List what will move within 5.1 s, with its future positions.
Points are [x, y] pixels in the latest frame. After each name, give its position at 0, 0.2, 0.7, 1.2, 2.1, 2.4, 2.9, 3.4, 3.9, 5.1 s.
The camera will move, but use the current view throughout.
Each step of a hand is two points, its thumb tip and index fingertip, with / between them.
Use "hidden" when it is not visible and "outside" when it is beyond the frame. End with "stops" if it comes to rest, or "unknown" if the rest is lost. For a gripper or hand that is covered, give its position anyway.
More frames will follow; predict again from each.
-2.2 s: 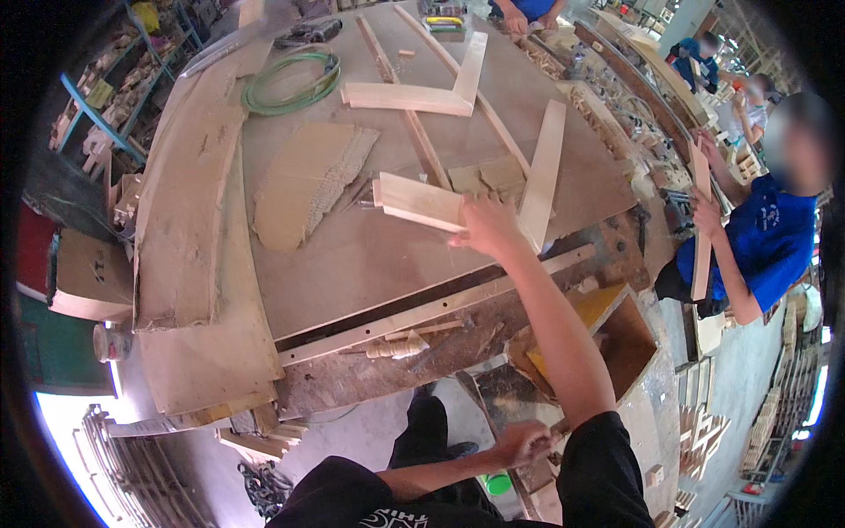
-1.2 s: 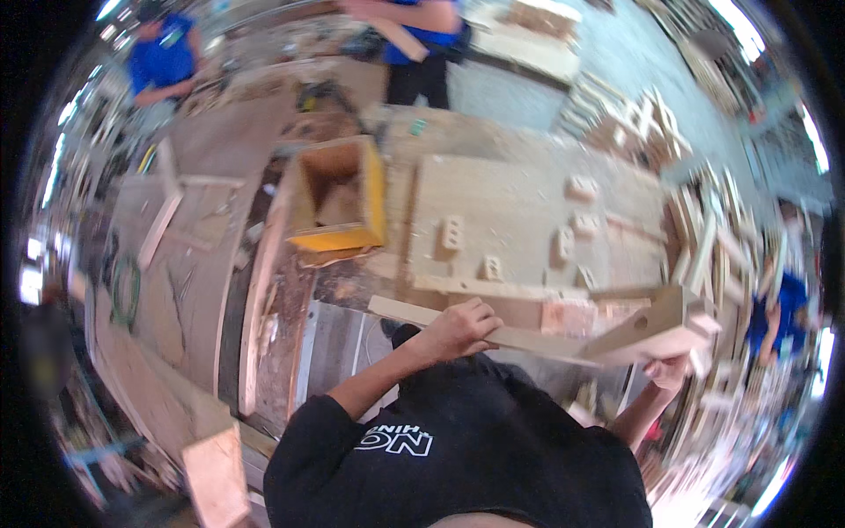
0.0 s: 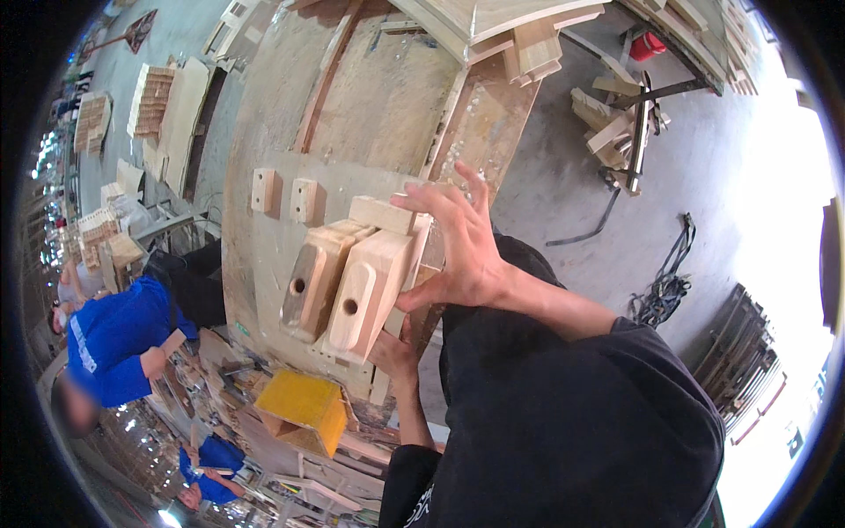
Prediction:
L-shaped wooden frame piece: [374, 284] [367, 287] [417, 243] [420, 222] [434, 269] [362, 317] [320, 380] [338, 52] [439, 37] [467, 41]
left hand: [408, 314]/[361, 312] [405, 318]/[360, 315] [412, 310]/[366, 307] [396, 370]/[366, 393] [419, 375]/[390, 377] [341, 426]/[315, 441] [286, 389]/[248, 421] [475, 333]/[471, 321] [455, 337]/[457, 345] [478, 410]/[487, 425]
right hand: [400, 302]/[411, 193] [396, 306]/[410, 196] [369, 294]/[410, 194] [388, 246]/[417, 180] [582, 307]/[527, 304] [524, 398]/[461, 352] [499, 409]/[402, 424] [572, 110]/[500, 43] [545, 40]/[491, 6] [538, 231]/[513, 207]

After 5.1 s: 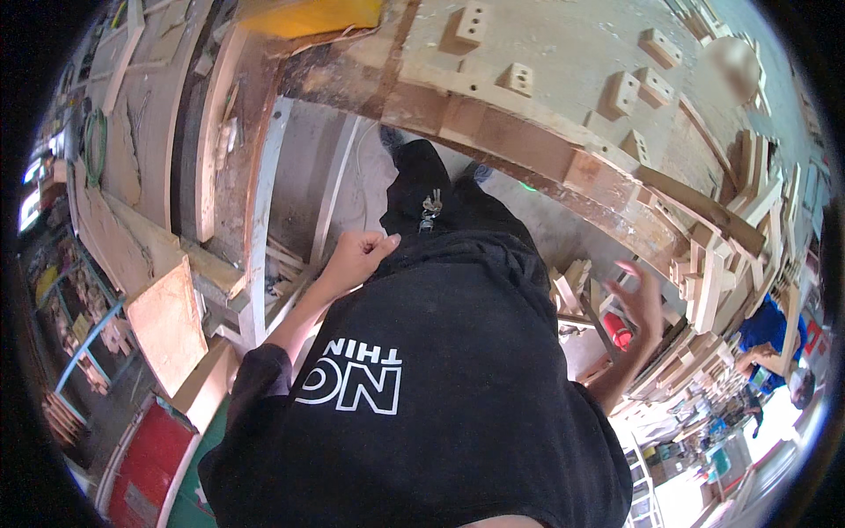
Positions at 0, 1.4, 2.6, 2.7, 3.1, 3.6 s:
L-shaped wooden frame piece: [135, 26] [152, 27] outside [579, 143] [600, 182] [591, 147]
left hand: [397, 242]/[368, 257] [176, 121]/[163, 142] [436, 144]/[422, 106] [464, 157]/[442, 125] [499, 139]/[500, 100] [519, 143]/[535, 97]
right hand: [610, 284]/[620, 262] [133, 71]/[130, 56] [590, 153]/[785, 119] [618, 203]/[721, 218] [634, 207]/[707, 262] [647, 213]/[713, 270]

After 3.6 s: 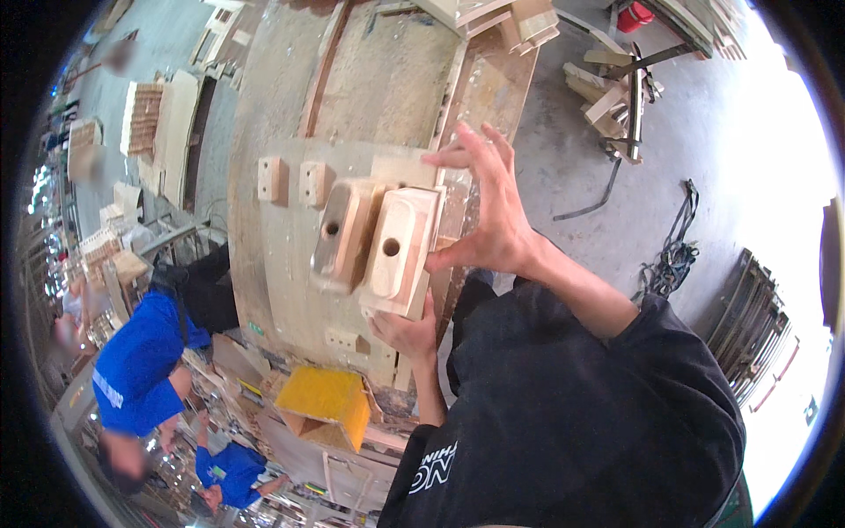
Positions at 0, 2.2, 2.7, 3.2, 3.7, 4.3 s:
L-shaped wooden frame piece: [403, 251] [391, 250] [455, 243] [470, 237] [295, 284] [430, 44]
left hand: [425, 293]/[380, 297] [419, 362]/[370, 369] [428, 322]/[389, 317] [449, 334]/[411, 315] [262, 402]/[223, 427] [394, 297]/[367, 289]
right hand: [428, 259]/[453, 130] [407, 226]/[449, 154] [522, 205]/[478, 167] [614, 260]/[566, 265] [564, 363]/[494, 335] [623, 53]/outside

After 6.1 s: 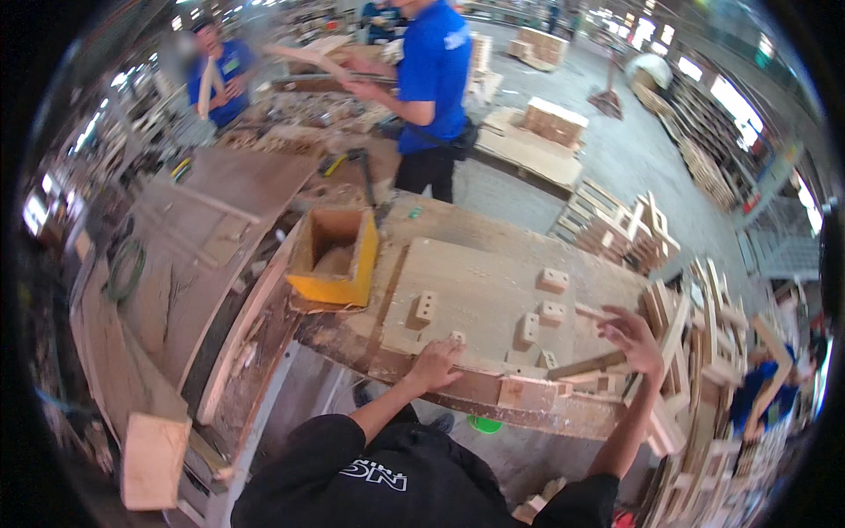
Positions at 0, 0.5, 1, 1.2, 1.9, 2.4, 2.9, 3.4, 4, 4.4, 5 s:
L-shaped wooden frame piece: [321, 61] [321, 61] [239, 240] [257, 235] [485, 322] [552, 392] [532, 388] [481, 377] [506, 412] [582, 399] [533, 368]
left hand: [463, 373]/[463, 346] [380, 365]/[373, 364] [284, 353]/[279, 366] [270, 361]/[267, 373] [342, 349]/[337, 309] [447, 409]/[444, 391] [460, 386]/[465, 350] [444, 389]/[454, 354] [452, 391]/[462, 357] [470, 392]/[477, 358] [464, 385]/[470, 350]
right hand: [602, 334]/[608, 303] [535, 311]/[538, 270] [233, 274]/[227, 244] [222, 269]/[227, 246] [573, 271]/[466, 247] [552, 413]/[582, 415] [545, 391]/[617, 397] [548, 390]/[609, 388] [580, 376]/[626, 373] [581, 377]/[624, 379] [543, 384]/[599, 390]

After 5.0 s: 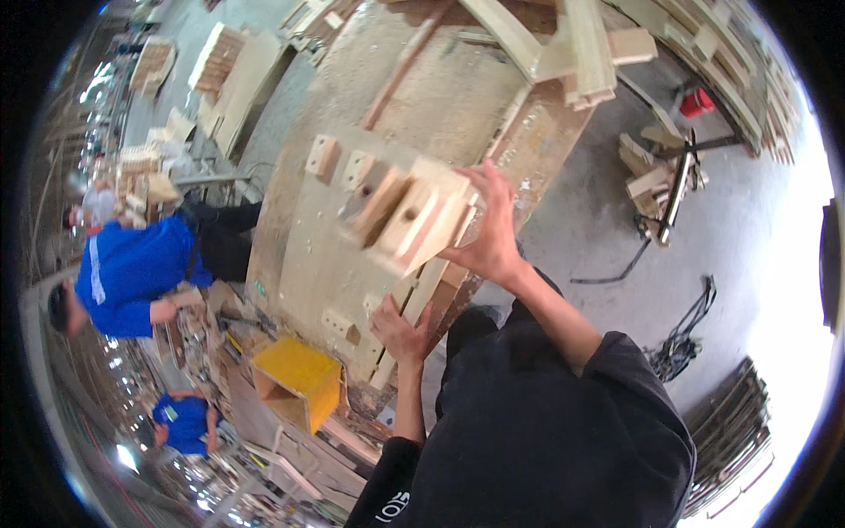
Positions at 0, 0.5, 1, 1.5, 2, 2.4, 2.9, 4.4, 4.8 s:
L-shaped wooden frame piece: [422, 227] [391, 271] [429, 211] [460, 217] [466, 213] [451, 221] [488, 249] outside outside
left hand: [428, 304]/[385, 294] [425, 309]/[381, 299] [429, 304]/[385, 294] [397, 361]/[367, 377] [391, 370]/[364, 376] [434, 328]/[399, 311] [435, 340]/[406, 323] [397, 325]/[378, 314] [397, 325]/[381, 311]
right hand: [436, 247]/[475, 166] [433, 254]/[441, 194] [434, 239]/[453, 186] [442, 226]/[508, 164] [442, 222]/[493, 165] [475, 239]/[480, 161] [612, 298]/[552, 302] [628, 94]/[594, 64] [595, 31]/[567, 30]

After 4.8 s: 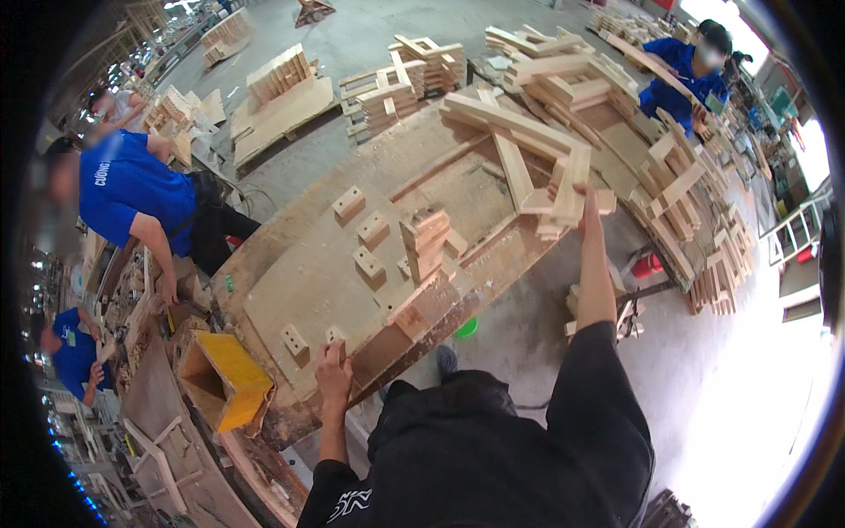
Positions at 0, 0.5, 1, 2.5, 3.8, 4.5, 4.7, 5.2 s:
L-shaped wooden frame piece: [570, 154] [550, 201] stops
L-shaped wooden frame piece: [158, 455] [158, 455] [158, 455] [102, 411] [413, 318] [396, 296] stops
left hand: [347, 361]/[340, 343] [350, 359]/[341, 343] [392, 377]/[378, 361] [347, 486]/[345, 481] [363, 376]/[342, 361] [372, 369]/[345, 341] [374, 371]/[346, 343] [378, 371]/[352, 343]
right hand: [570, 185]/[552, 181] [516, 244]/[529, 240] [368, 405]/[364, 388] unknown

